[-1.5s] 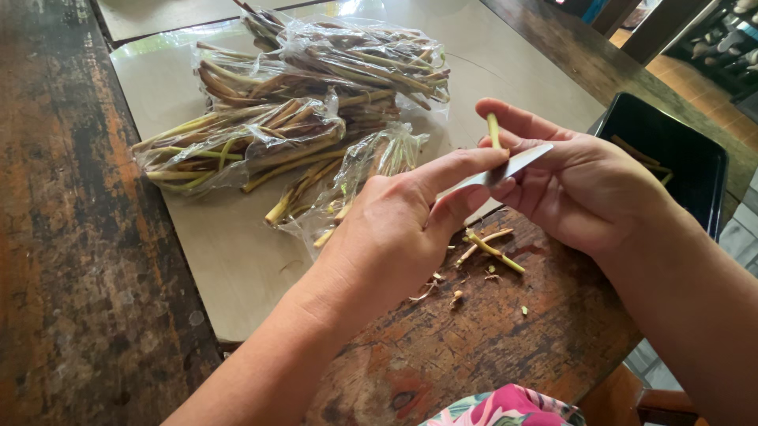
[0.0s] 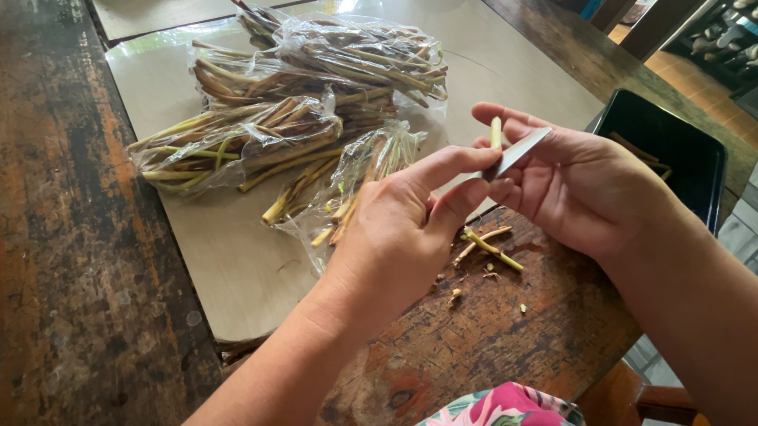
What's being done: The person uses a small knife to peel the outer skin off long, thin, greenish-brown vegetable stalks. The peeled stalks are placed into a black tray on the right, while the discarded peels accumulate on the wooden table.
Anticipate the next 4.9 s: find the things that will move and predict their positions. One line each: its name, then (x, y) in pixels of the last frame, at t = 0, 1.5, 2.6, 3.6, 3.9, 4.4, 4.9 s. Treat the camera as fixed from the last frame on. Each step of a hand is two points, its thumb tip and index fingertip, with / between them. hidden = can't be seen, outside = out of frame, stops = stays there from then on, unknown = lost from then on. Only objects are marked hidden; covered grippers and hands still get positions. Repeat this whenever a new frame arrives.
small knife with black handle: (497, 167) (486, 187) (461, 177) (483, 188) (485, 187) (332, 241) (491, 193)
short pale green stalk piece: (496, 140) (502, 141) (507, 139) (510, 139) (507, 138) (516, 144) (519, 139)
left hand: (489, 182)/(502, 148) (491, 199)/(494, 150) (449, 191)/(461, 135) (492, 200)/(499, 140) (487, 198)/(510, 149) (359, 127)/(389, 103) (500, 202)/(506, 135)
right hand: (526, 127)/(483, 114) (524, 122)/(499, 127) (526, 125)/(496, 125) (530, 124)/(500, 123) (526, 127)/(497, 125) (537, 135)/(490, 124) (539, 123)/(503, 121)

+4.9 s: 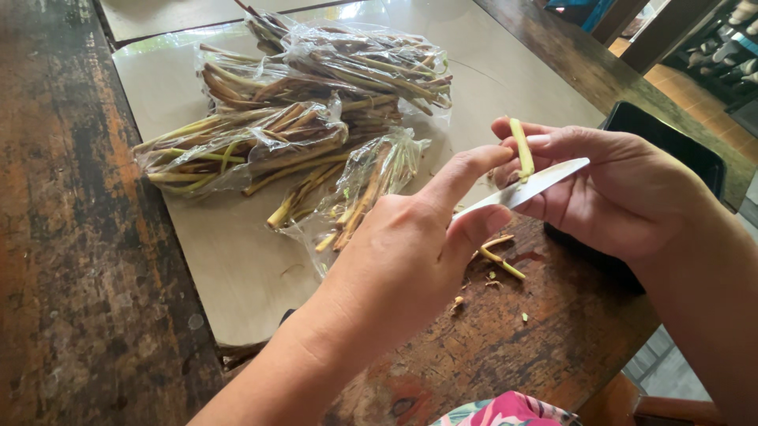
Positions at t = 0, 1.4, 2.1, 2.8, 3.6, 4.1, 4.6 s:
small knife with black handle: (497, 201) (386, 174) (489, 199) (495, 195) (445, 167) (486, 194) (477, 190)
left hand: (506, 210)/(512, 145) (429, 130)/(427, 96) (501, 210)/(512, 152) (518, 198)/(539, 152) (453, 175)/(460, 112) (483, 195)/(487, 208) (479, 180)/(490, 203)

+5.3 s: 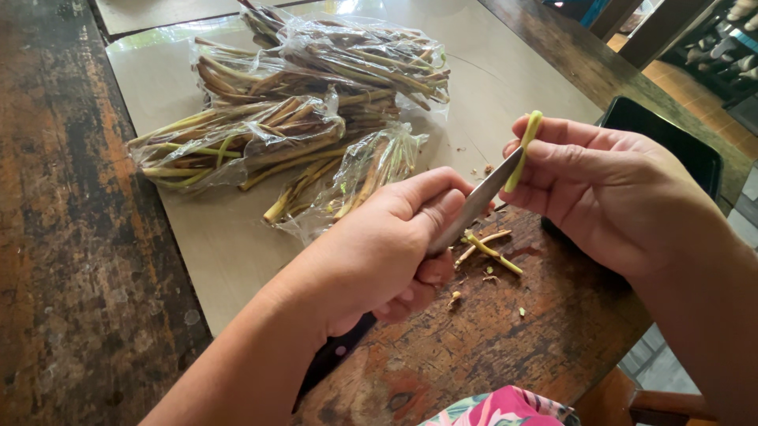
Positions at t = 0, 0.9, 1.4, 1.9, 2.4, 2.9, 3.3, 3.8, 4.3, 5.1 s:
small knife with black handle: (464, 213) (468, 186) (510, 184) (500, 159) (502, 181) (420, 157) (417, 175) (407, 165) (451, 197) (483, 189)
short pale green stalk piece: (523, 151) (521, 151) (524, 148) (514, 158) (523, 148) (520, 159) (558, 161) hidden hidden hidden
green stalk piece with brown node: (494, 254) (494, 254) (494, 254) (494, 254) (494, 254) (494, 254) (494, 254) (494, 254) (493, 217) (514, 185)
left hand: (468, 190)/(487, 211) (472, 186)/(463, 183) (502, 203)/(510, 172) (481, 185)/(500, 165) (487, 201)/(495, 152) (462, 132)/(481, 111) (475, 183)/(430, 142) (420, 207)/(398, 207) (456, 189)/(437, 172) (475, 194)/(493, 191)
right hand: (551, 134)/(518, 131) (542, 138)/(514, 138) (549, 148)/(518, 137) (541, 144)/(513, 141) (556, 139)/(520, 129) (547, 147)/(513, 137) (580, 158)/(560, 146) (548, 204)/(542, 201) (486, 234)/(481, 225) (502, 205)/(497, 189)

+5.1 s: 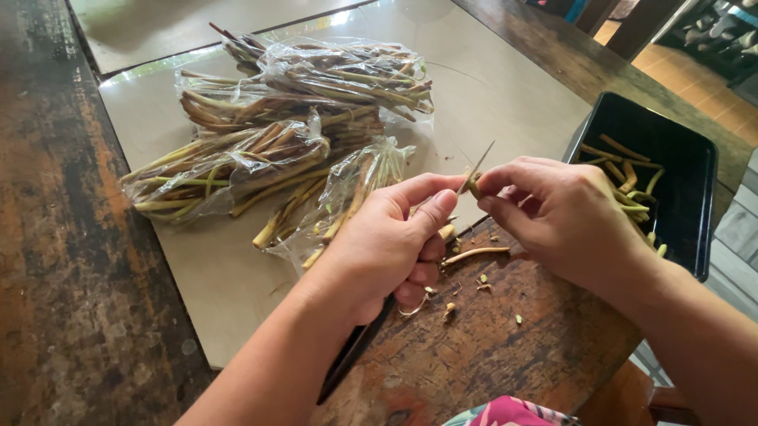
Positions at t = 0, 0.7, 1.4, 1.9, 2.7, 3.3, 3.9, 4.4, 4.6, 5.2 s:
small knife with black handle: (462, 188) (359, 224) (428, 182) (481, 211) (491, 196) (477, 179) (459, 166) (459, 161) (411, 220) (448, 135)
green stalk piece with brown node: (476, 186) (508, 145) (501, 157) (504, 145) (497, 142) (499, 145) (489, 149) (463, 171) (464, 171) (463, 144)
left hand: (453, 194)/(473, 189) (358, 191)/(376, 189) (427, 179)/(409, 107) (490, 218)/(484, 158) (484, 213)/(503, 167) (454, 197)/(451, 193) (447, 174)/(449, 192) (448, 168)/(464, 181) (437, 152)/(438, 146) (433, 150)/(422, 161)
right hand: (485, 202)/(479, 187) (534, 139)/(520, 133) (529, 148)/(501, 135) (528, 139)/(507, 108) (528, 136)/(498, 104) (533, 131)/(494, 106) (529, 137)/(516, 117) (533, 153)/(499, 152) (518, 154)/(495, 164) (507, 157)/(463, 162)

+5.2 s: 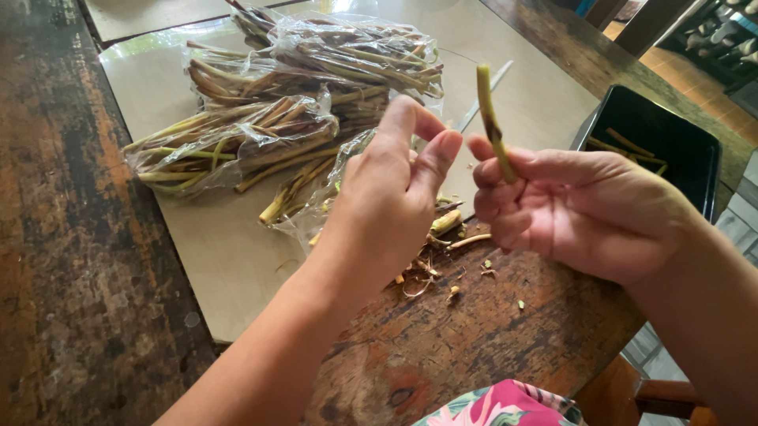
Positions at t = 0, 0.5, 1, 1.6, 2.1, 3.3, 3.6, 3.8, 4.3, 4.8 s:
small knife with black handle: (462, 124) (434, 140) (476, 165) (480, 158) (482, 156) (483, 132) (489, 148) (479, 158) (480, 153) (481, 161)
green stalk piece with brown node: (493, 125) (519, 123) (525, 132) (535, 136) (540, 139) (522, 125) (500, 127) (497, 132) (490, 134) (482, 149)
left hand: (446, 138)/(433, 149) (427, 143)/(413, 153) (469, 174)/(457, 178) (471, 170)/(459, 175) (476, 165)/(462, 141) (484, 133)/(481, 110) (488, 152)/(494, 125) (464, 170)/(476, 161) (467, 176)/(472, 142) (467, 170)/(478, 166)
right hand: (521, 149)/(474, 153) (532, 135)/(499, 128) (526, 128)/(498, 134) (526, 133)/(504, 133) (523, 136)/(514, 126) (515, 122)/(490, 120) (510, 128)/(490, 134) (511, 128)/(490, 140) (499, 140)/(477, 145) (499, 142)/(461, 146)

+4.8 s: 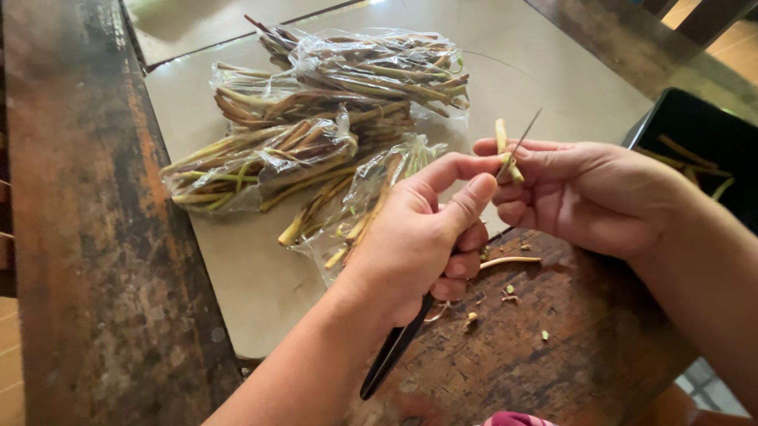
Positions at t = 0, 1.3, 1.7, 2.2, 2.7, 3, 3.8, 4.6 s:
small knife with black handle: (500, 173) (499, 205) (494, 196) (394, 179) (511, 191) (517, 192) (525, 189) (497, 170)
green stalk piece with brown node: (507, 154) (516, 159) (513, 155) (505, 160) (523, 168) (526, 171) (516, 162) (492, 185)
left hand: (484, 184)/(499, 177) (504, 212)/(491, 163) (499, 213)/(501, 168) (425, 149)/(437, 144) (511, 200)/(504, 155) (514, 201)/(509, 157) (522, 202)/(520, 158) (490, 186)/(499, 151)
right hand: (525, 147)/(485, 152) (533, 154)/(505, 134) (538, 149)/(509, 132) (529, 157)/(491, 139) (561, 156)/(510, 146) (566, 164)/(510, 141) (561, 157)/(493, 142) (519, 179)/(473, 146)

